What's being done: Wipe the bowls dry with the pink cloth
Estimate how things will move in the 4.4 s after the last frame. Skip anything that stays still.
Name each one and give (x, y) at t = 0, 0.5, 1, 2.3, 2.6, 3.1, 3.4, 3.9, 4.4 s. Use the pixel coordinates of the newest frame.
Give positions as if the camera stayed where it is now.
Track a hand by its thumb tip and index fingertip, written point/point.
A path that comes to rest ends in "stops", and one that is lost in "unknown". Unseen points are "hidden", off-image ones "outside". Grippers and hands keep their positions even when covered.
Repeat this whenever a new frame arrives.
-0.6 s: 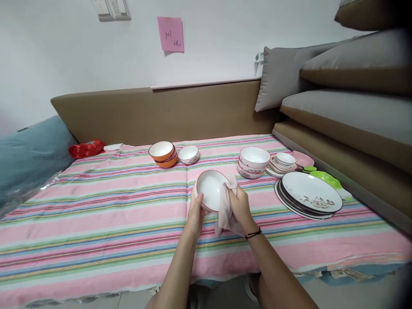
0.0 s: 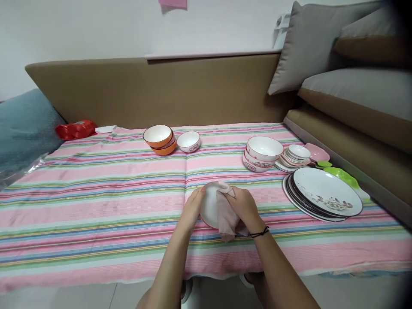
white floral bowl with red rim: (212, 204) (207, 201) (207, 201) (207, 201) hidden hidden hidden hidden (205, 198)
pink cloth: (227, 213) (228, 207) (224, 210) (224, 209) (214, 207) (213, 207) (216, 208) (217, 207) (223, 203)
left hand: (206, 188)/(212, 189) (220, 195)/(220, 189) (216, 195)/(210, 185) (213, 188)/(212, 196) (198, 183)/(197, 189) (186, 191)/(185, 189) (188, 192)/(191, 186) (202, 198)/(202, 189) (203, 199)/(204, 192)
right hand: (223, 190)/(225, 196) (226, 182)/(221, 186) (223, 187)/(221, 180) (223, 187)/(221, 184) (225, 185)/(223, 180) (229, 182)/(226, 180) (235, 190)/(241, 193) (232, 205)/(237, 210) (250, 179)/(247, 180)

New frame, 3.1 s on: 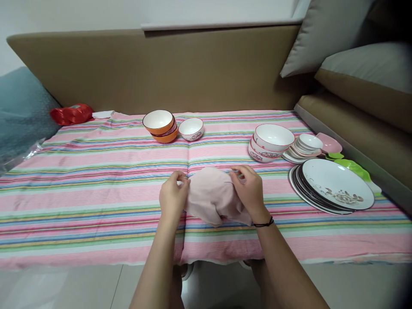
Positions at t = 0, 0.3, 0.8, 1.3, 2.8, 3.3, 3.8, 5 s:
white floral bowl with red rim: hidden hidden hidden (207, 188) (210, 189) (212, 190) (211, 194) (225, 197)
pink cloth: (215, 197) (218, 197) (219, 197) (226, 193) (249, 194) (252, 195) (226, 193) (234, 198)
left hand: (188, 181)/(186, 178) (189, 181)/(192, 175) (203, 187)/(204, 178) (205, 188)/(206, 182) (227, 203)/(222, 208) (196, 181)/(197, 178) (199, 191)/(203, 176) (206, 195)/(215, 177)
right hand: (233, 172)/(230, 169) (239, 180)/(245, 183) (235, 195)/(239, 200) (255, 170)/(252, 170) (298, 174)/(292, 160) (228, 183)/(221, 175) (224, 182)/(210, 170) (229, 180)/(233, 184)

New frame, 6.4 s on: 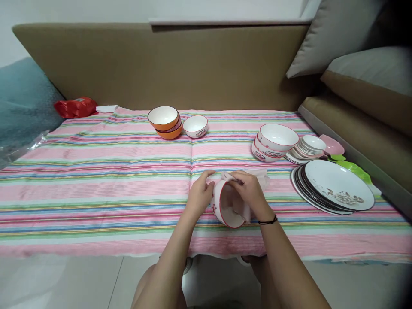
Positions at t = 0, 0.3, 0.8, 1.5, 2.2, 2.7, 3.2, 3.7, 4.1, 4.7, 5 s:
white floral bowl with red rim: (229, 203) (228, 207) (226, 200) (226, 190) (220, 191) (218, 190) (219, 194) (220, 189) stops
pink cloth: (240, 196) (237, 195) (234, 193) (237, 197) (237, 194) (232, 185) (228, 187) (229, 183) (227, 195) (227, 199) (228, 201)
left hand: (213, 182)/(216, 173) (215, 182)/(222, 180) (207, 170)/(208, 172) (221, 192)/(217, 177) (210, 180)/(206, 177) (208, 177)/(204, 177) (209, 178)/(207, 176) (212, 178)/(210, 178) (212, 176)/(211, 177) (206, 172)/(207, 181) (207, 173)/(209, 180)
right hand: (228, 179)/(225, 181) (228, 183)/(220, 184) (231, 179)/(234, 185) (236, 186)/(237, 180) (238, 172)/(243, 164) (230, 201)/(234, 208) (233, 188)/(229, 194) (218, 196)/(211, 185) (210, 198)/(207, 200) (223, 198)/(225, 203) (208, 209)/(206, 203)

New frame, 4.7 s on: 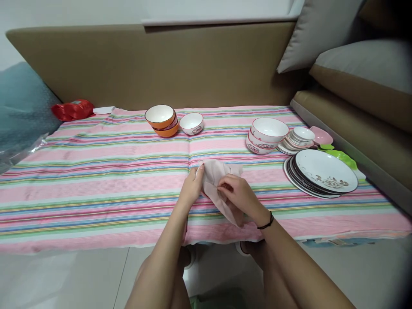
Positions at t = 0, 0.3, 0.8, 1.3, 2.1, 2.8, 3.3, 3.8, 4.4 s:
white floral bowl with red rim: (216, 180) (216, 181) (214, 181) (216, 177) (214, 177) (223, 164) (234, 156) (221, 171) (216, 175)
pink cloth: (222, 189) (223, 189) (218, 191) (222, 181) (221, 182) (239, 187) (247, 185) (244, 186) (236, 189)
left hand: (202, 165)/(204, 174) (203, 166)/(205, 173) (202, 165)/(205, 171) (205, 166)/(205, 167) (201, 166)/(207, 171) (194, 165)/(212, 161) (267, 220)/(281, 237) (194, 174)/(197, 183) (203, 174)/(195, 173)
right hand: (219, 188)/(221, 193) (204, 197)/(203, 192) (214, 191)/(213, 193) (210, 195)/(212, 195) (216, 195)/(211, 188) (248, 159)/(234, 154) (248, 159)/(243, 156) (211, 189)/(219, 194) (207, 200)/(199, 187)

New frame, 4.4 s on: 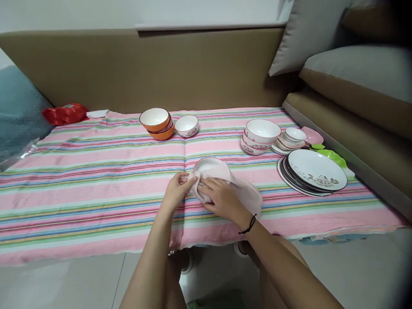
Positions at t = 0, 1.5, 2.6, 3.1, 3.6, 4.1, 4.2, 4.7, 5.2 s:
left hand: (198, 177)/(191, 176) (201, 177)/(195, 160) (206, 181)/(209, 162) (199, 178)/(202, 164) (198, 177)/(200, 167) (212, 183)/(207, 163) (211, 180)/(206, 163) (207, 180)/(204, 164) (210, 179)/(208, 163)
right hand: (203, 202)/(195, 190) (216, 198)/(219, 204) (210, 198)/(205, 182) (207, 196)/(211, 195) (204, 204)/(205, 191) (212, 198)/(203, 180) (213, 196)/(204, 184) (208, 197)/(202, 180) (213, 196)/(212, 182)

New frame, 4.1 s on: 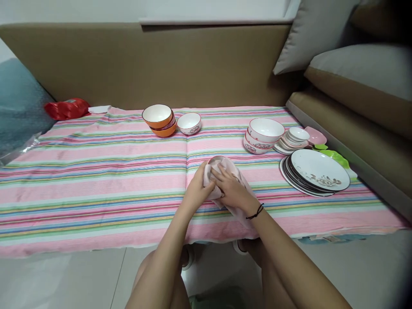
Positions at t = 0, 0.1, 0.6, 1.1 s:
right hand: (214, 196)/(206, 178) (215, 193)/(206, 182) (210, 194)/(204, 177) (215, 193)/(214, 180)

